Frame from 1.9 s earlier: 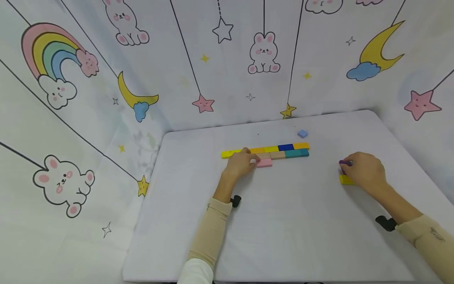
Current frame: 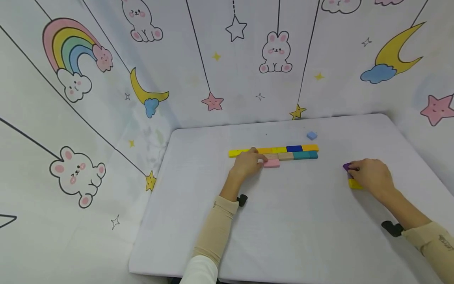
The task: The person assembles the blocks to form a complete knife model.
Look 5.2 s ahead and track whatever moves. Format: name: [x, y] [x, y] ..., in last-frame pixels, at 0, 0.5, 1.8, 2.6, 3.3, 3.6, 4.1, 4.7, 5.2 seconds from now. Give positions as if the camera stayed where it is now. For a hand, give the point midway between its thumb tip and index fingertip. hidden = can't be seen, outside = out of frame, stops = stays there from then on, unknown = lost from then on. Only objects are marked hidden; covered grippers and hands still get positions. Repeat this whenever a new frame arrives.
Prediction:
purple block: [350, 166] [335, 168] [307, 168] [298, 165] [290, 164] [287, 163] stops
right hand: [353, 171] [339, 170] [311, 168] [301, 167] [293, 165] [290, 164] [287, 164] stops

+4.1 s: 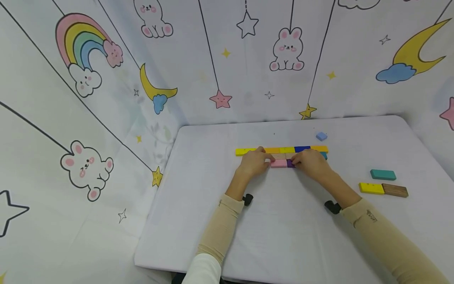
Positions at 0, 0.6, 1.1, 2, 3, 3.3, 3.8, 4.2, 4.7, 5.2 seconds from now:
yellow block: [372, 188] [372, 188] [372, 188] [372, 188] [372, 188] [373, 186] [374, 187] [368, 186] [351, 181] [343, 178]
right hand: [295, 165] [294, 164] [294, 165] [320, 164] [366, 177] [375, 185] [380, 188] [374, 186] [356, 182] [347, 177]

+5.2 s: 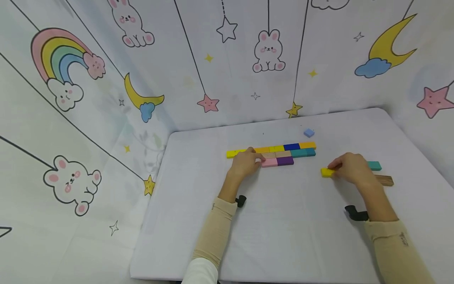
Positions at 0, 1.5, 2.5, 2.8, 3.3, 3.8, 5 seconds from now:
yellow block: [329, 173] [304, 163] [299, 159] stops
right hand: [333, 172] [309, 162] [303, 160] [302, 160] [303, 159] [314, 160] [368, 174]

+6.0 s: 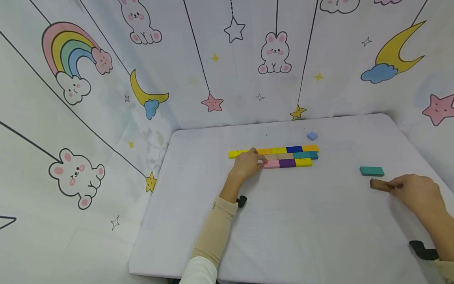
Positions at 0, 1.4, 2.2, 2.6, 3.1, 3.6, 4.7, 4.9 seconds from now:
brown wooden block: [382, 185] [360, 184] [347, 181] [338, 180] [328, 178] [320, 177] [301, 176] [297, 176]
right hand: [398, 192] [372, 187] [358, 184] [349, 182] [338, 180] [330, 179] [308, 177] [305, 177]

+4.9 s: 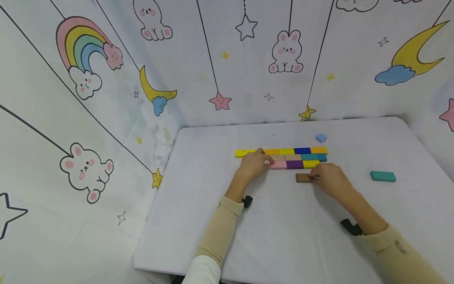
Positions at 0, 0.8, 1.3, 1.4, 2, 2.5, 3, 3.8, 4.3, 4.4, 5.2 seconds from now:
brown wooden block: [305, 178] [289, 175] [284, 173] [283, 173] stops
right hand: [313, 179] [297, 176] [291, 174] [290, 174] [287, 173] [286, 173] [293, 172] [331, 173] [362, 177] [368, 177] [394, 182]

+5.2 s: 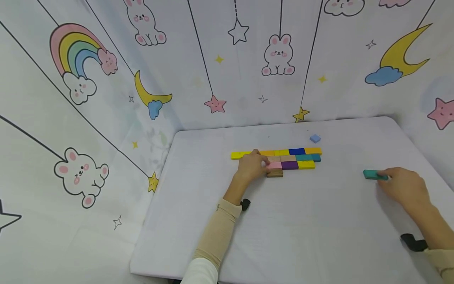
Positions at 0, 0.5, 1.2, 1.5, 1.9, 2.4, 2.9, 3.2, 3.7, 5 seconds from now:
teal block: [375, 174] [372, 175] [361, 176] [354, 176] [348, 177] [339, 177] [332, 177] [328, 177] [322, 177] [304, 175]
right hand: [385, 180] [383, 179] [370, 180] [362, 180] [356, 180] [348, 181] [340, 181] [336, 180] [330, 180] [311, 178]

